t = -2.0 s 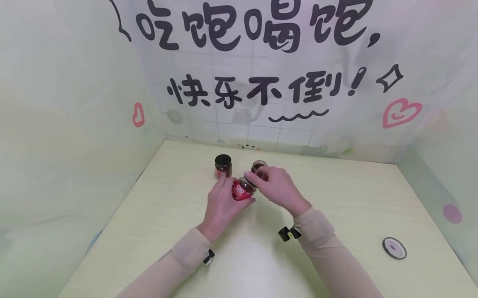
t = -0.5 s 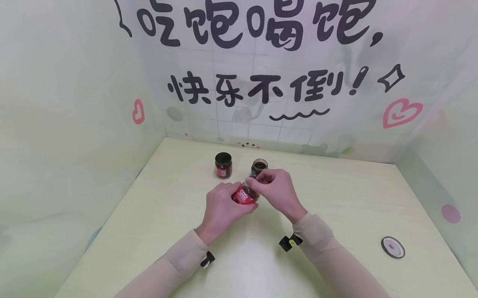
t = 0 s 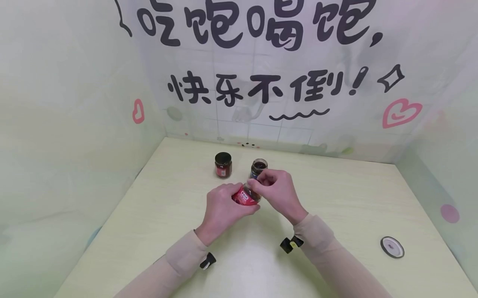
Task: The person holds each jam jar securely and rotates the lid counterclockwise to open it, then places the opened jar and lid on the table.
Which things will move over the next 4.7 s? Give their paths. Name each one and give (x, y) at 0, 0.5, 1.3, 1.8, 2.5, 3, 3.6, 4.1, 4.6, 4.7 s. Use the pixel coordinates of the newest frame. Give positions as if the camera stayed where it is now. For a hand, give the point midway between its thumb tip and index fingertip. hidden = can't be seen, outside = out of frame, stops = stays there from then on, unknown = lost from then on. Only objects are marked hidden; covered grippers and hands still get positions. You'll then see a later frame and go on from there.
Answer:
black jar lid with white underside: (255, 189) (258, 189) (258, 189) (259, 191) (260, 191) stops

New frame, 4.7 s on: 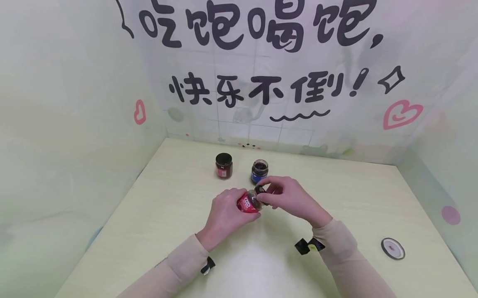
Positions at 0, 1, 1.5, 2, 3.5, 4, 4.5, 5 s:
jam jar with red label: (249, 201) (250, 202) (252, 202) (257, 200) (277, 184) (283, 179) (285, 177) (286, 174)
black jar lid with white underside: (262, 195) (263, 196) (266, 197) (270, 196) (306, 221) (328, 239) (358, 253) (380, 264)
left hand: (248, 206) (249, 205) (251, 205) (254, 204) (273, 189) (280, 183) (282, 178) (284, 177)
right hand: (250, 192) (251, 186) (252, 190) (258, 190) (301, 220) (325, 242) (352, 260) (368, 259)

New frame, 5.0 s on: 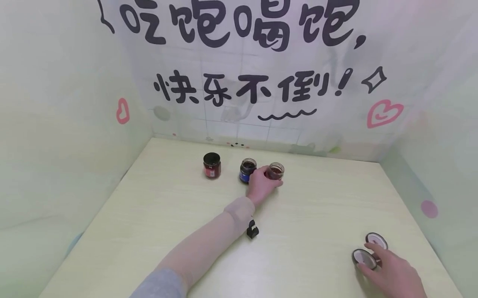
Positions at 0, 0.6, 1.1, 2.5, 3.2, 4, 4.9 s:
left hand: (272, 176) (271, 174) (270, 173) (255, 186) (240, 184) (224, 184) (208, 171)
right hand: (353, 255) (360, 259) (360, 259) (324, 233) (304, 215) (289, 204) (278, 195)

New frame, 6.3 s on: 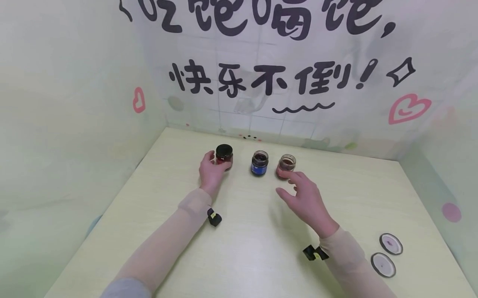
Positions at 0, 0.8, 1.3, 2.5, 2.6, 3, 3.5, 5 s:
jam jar with pink label: (224, 159) (223, 158) (223, 159) (223, 160) (223, 160) (227, 163) (235, 166) (249, 179)
black jar lid: (224, 150) (224, 149) (224, 150) (224, 151) (225, 151) (229, 153) (237, 156) (255, 168)
left hand: (215, 156) (219, 157) (221, 158) (222, 161) (222, 162) (224, 163) (231, 166) (248, 180)

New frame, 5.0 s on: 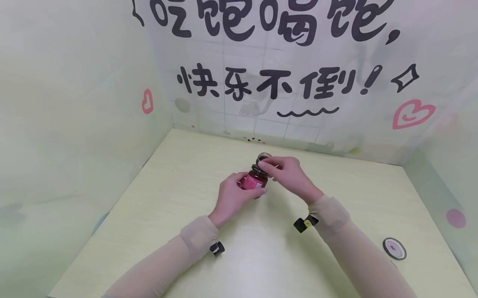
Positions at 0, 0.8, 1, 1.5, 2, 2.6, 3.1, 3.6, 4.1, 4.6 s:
left hand: (252, 182) (255, 191) (255, 192) (256, 192) (257, 192) (257, 189) stops
right hand: (252, 164) (251, 175) (250, 175) (251, 175) (251, 175) (252, 172) (252, 171) stops

